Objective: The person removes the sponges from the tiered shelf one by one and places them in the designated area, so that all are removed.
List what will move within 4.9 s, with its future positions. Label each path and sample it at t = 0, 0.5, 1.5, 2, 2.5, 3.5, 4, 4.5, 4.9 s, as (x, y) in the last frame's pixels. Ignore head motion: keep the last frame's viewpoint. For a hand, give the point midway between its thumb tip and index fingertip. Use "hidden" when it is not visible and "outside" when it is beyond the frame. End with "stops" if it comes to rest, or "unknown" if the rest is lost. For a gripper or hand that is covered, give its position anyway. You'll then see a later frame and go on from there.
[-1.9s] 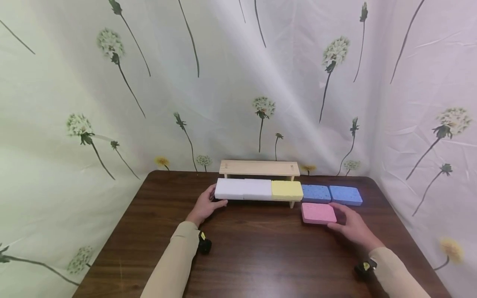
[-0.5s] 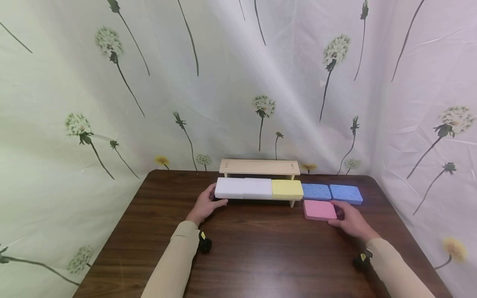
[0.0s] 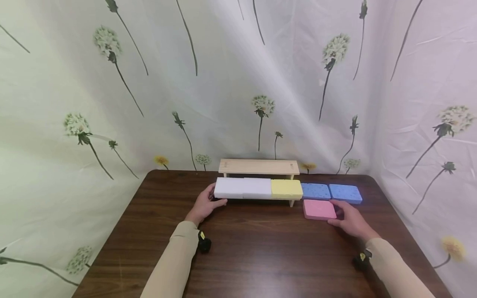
yellow sponge: (286, 189) (286, 189) (286, 189) (286, 189) (287, 188) (297, 188) (310, 190) (322, 193) (331, 199)
right hand: (318, 210) (319, 210) (294, 189) (286, 187) (286, 188) (295, 189) (308, 191) (320, 194) (330, 199)

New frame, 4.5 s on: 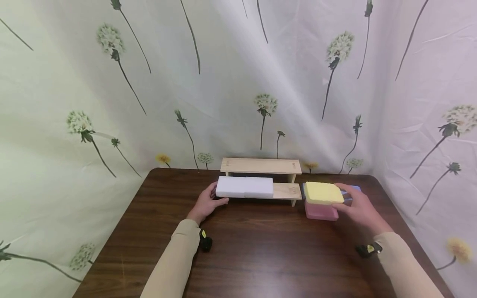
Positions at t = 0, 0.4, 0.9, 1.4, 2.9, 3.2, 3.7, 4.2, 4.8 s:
yellow sponge: (324, 193) (333, 198) (343, 202) (352, 206) (356, 212) stops
right hand: (323, 194) (332, 199) (342, 203) (351, 207) (356, 214) (355, 213) (354, 214) (354, 214) (351, 205)

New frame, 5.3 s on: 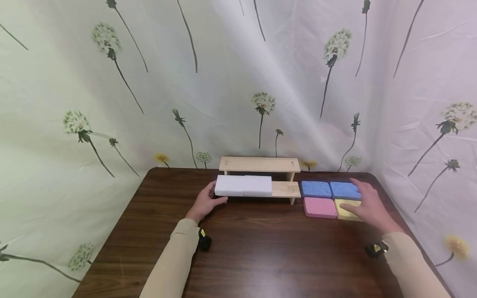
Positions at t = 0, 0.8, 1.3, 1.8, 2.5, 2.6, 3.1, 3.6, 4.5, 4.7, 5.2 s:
white sponge: (258, 185) (258, 185) (258, 185) (258, 185) (258, 185) (258, 185) (259, 186) (261, 186) (273, 189) (277, 189) (285, 193)
right hand: (334, 192) (291, 187) (276, 188) (267, 187) (262, 186) (261, 185) (258, 184) (260, 185) (273, 188) (278, 189) (285, 193)

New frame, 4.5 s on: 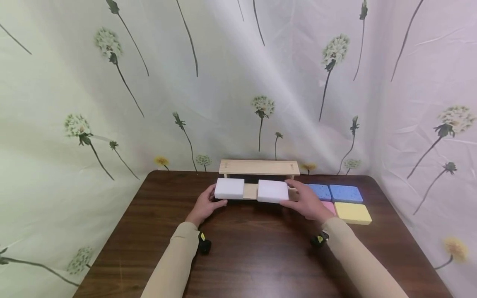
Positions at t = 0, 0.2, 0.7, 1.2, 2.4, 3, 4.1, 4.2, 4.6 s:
white sponge: (273, 191) (277, 192) (285, 195) (292, 198) (314, 209) (324, 214) (327, 230) stops
right hand: (272, 191) (278, 192) (285, 196) (292, 199) (313, 208) (322, 214) (324, 228) stops

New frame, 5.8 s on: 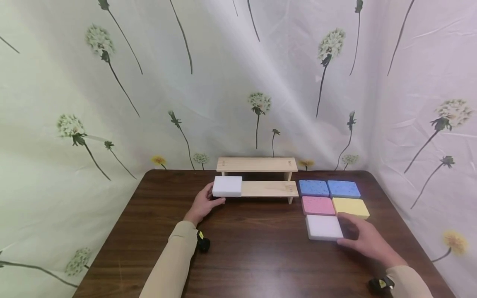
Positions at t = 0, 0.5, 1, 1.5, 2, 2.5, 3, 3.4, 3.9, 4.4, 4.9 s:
right hand: (326, 225) (319, 211) (290, 197) (272, 192) (258, 190) (247, 188) (237, 186) (232, 185) stops

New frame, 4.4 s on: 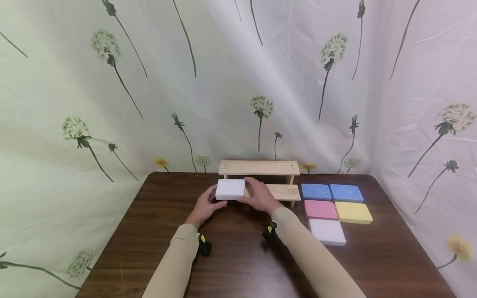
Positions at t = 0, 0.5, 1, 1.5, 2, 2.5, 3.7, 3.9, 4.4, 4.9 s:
white sponge: (230, 190) (233, 189) (240, 188) (257, 191) (271, 194) (283, 193) (311, 203) (315, 204) (328, 208) (341, 214)
right hand: (231, 187) (234, 189) (241, 188) (258, 190) (272, 193) (284, 194) (310, 201) (316, 203) (328, 208) (342, 215)

